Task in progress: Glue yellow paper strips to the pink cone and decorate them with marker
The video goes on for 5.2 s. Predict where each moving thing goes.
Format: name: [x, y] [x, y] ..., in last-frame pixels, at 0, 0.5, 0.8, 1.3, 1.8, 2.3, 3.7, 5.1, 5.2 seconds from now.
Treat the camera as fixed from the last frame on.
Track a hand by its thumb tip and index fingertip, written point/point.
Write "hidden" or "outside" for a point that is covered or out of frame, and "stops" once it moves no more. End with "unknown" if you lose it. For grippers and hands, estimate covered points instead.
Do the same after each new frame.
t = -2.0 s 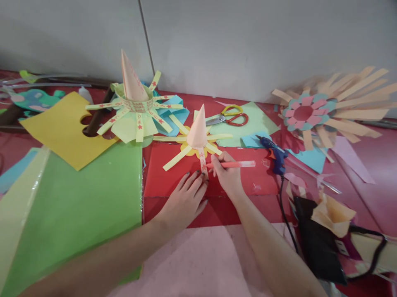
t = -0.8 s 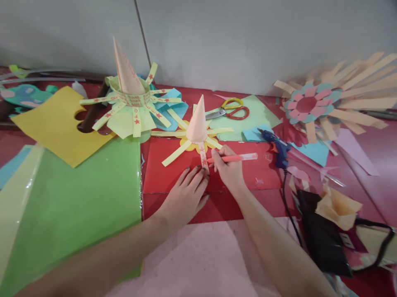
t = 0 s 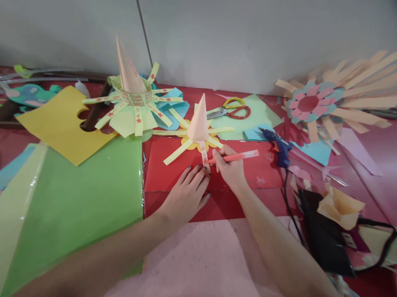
red marker pen: [233, 158] [233, 157] [234, 157] [235, 157] [234, 157] [236, 156] [276, 54] [226, 162] [232, 158]
pink paper cone with yellow strips and yellow base: [198, 128] [198, 128] [198, 128] [198, 128] [198, 128] [198, 128] [191, 100] [200, 130] [200, 130]
left hand: [208, 190]/[210, 177] [208, 190]/[209, 177] [208, 190]/[208, 176] [208, 190]/[208, 177] [208, 191]/[209, 177] [207, 190]/[208, 176] [214, 216]/[216, 211] [201, 182]/[204, 170] [202, 183]/[205, 167]
right hand: [213, 149]/[223, 163] [214, 149]/[223, 163] [215, 149]/[223, 162] [216, 149]/[223, 162] [216, 150]/[224, 163] [218, 148]/[226, 161] outside/[218, 32] [221, 143]/[219, 139] [226, 141]/[220, 138]

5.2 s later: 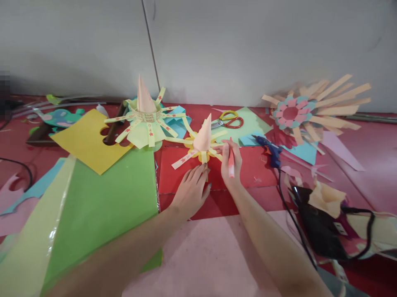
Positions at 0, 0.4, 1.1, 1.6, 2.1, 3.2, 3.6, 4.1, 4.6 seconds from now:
red marker pen: [231, 160] [223, 164] [225, 164] [223, 163] [230, 155] stops
right hand: [225, 147]/[221, 144] [215, 152]/[214, 153] [208, 152]/[201, 157] [206, 153]/[200, 155] [214, 146]/[218, 155] [212, 147]/[218, 158] stops

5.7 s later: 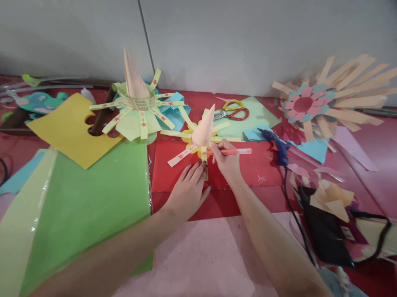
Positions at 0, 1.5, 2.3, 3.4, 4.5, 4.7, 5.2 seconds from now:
red marker pen: [230, 152] [231, 152] [235, 156] [231, 158] [234, 162] [232, 163] [237, 163]
left hand: [208, 184]/[206, 170] [208, 184]/[207, 169] [208, 185]/[208, 173] [209, 185]/[208, 173] [205, 188]/[209, 189] [206, 188]/[209, 188] [208, 183]/[209, 175]
right hand: [212, 144]/[219, 155] [214, 145]/[221, 156] [221, 145]/[225, 159] [214, 149]/[220, 161] [211, 153]/[220, 166] [210, 154]/[220, 167] [218, 151]/[223, 165]

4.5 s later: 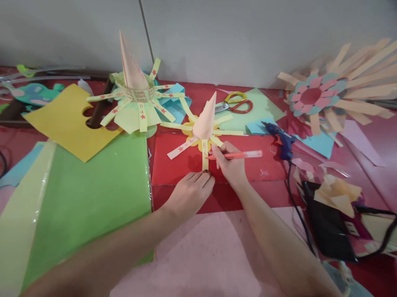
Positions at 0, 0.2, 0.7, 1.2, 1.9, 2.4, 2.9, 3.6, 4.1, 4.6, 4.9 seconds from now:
left hand: [206, 182]/[209, 184] [206, 182]/[209, 183] [209, 177]/[210, 169] [208, 178]/[208, 173] stops

